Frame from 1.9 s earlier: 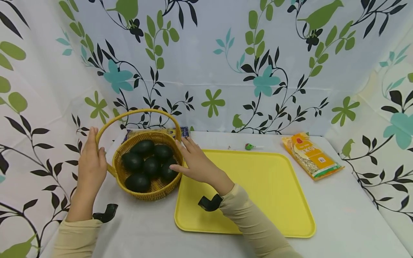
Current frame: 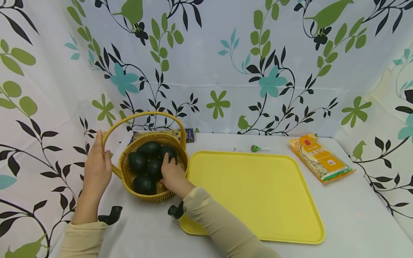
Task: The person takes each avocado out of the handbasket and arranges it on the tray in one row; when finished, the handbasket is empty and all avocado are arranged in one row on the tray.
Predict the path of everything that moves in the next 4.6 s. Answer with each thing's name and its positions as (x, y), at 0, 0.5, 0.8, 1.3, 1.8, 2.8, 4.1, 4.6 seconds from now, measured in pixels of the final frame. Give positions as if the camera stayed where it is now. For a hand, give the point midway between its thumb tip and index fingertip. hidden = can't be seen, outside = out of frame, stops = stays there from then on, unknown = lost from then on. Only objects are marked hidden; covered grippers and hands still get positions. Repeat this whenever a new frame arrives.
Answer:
dark green avocado: hidden hidden (164, 171) (188, 152) (208, 150) (202, 159) (195, 156) (195, 156)
right hand: (160, 166) (161, 170) (158, 167) (182, 149) (203, 147) (197, 156) (191, 152) (191, 152)

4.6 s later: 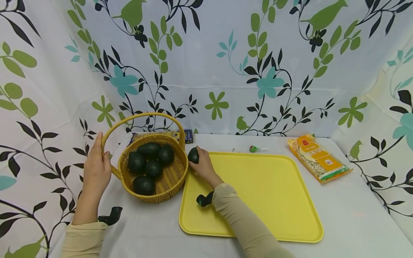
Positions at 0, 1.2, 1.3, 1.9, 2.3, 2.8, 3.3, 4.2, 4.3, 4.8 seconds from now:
right hand: (190, 153) (179, 137) (172, 139) (152, 151) (148, 161) (148, 170) (146, 172) (141, 179) (140, 181) (139, 185)

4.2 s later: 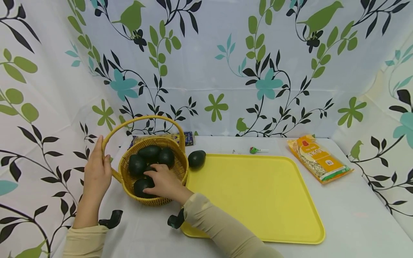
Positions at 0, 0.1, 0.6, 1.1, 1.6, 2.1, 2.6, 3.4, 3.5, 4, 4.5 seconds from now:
dark green avocado: (144, 188) (144, 188) (141, 188) (141, 187) (144, 187) (146, 178) (154, 164) (202, 136) (205, 135) (216, 141) (215, 153)
right hand: (141, 182) (140, 184) (139, 188) (139, 187) (142, 187) (143, 178) (152, 163) (198, 138) (201, 137) (213, 142) (211, 153)

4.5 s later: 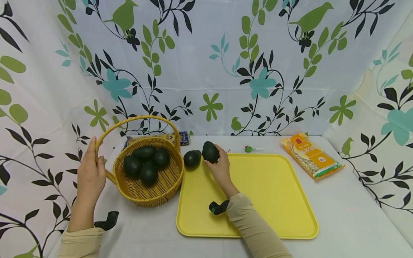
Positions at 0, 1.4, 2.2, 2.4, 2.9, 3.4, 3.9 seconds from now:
right hand: (207, 152) (203, 157) (204, 156) (204, 155) (205, 145) (186, 139) (158, 144)

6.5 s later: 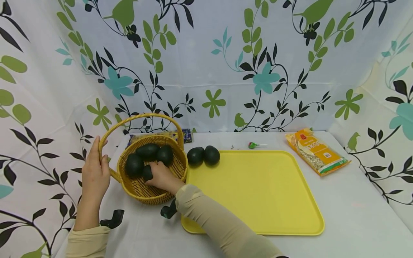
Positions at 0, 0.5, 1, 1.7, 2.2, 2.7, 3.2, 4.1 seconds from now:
dark green avocado: (148, 173) (147, 171) (147, 161) (155, 148) (173, 135) (188, 128) (212, 127) (233, 144)
right hand: (144, 173) (143, 170) (142, 160) (150, 145) (167, 133) (182, 127) (207, 125) (227, 142)

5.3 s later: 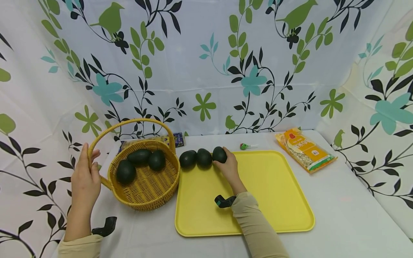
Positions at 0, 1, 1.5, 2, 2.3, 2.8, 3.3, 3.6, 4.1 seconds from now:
right hand: (216, 154) (215, 153) (215, 152) (216, 149) (213, 139) (202, 129) (192, 127) (183, 130) (165, 136)

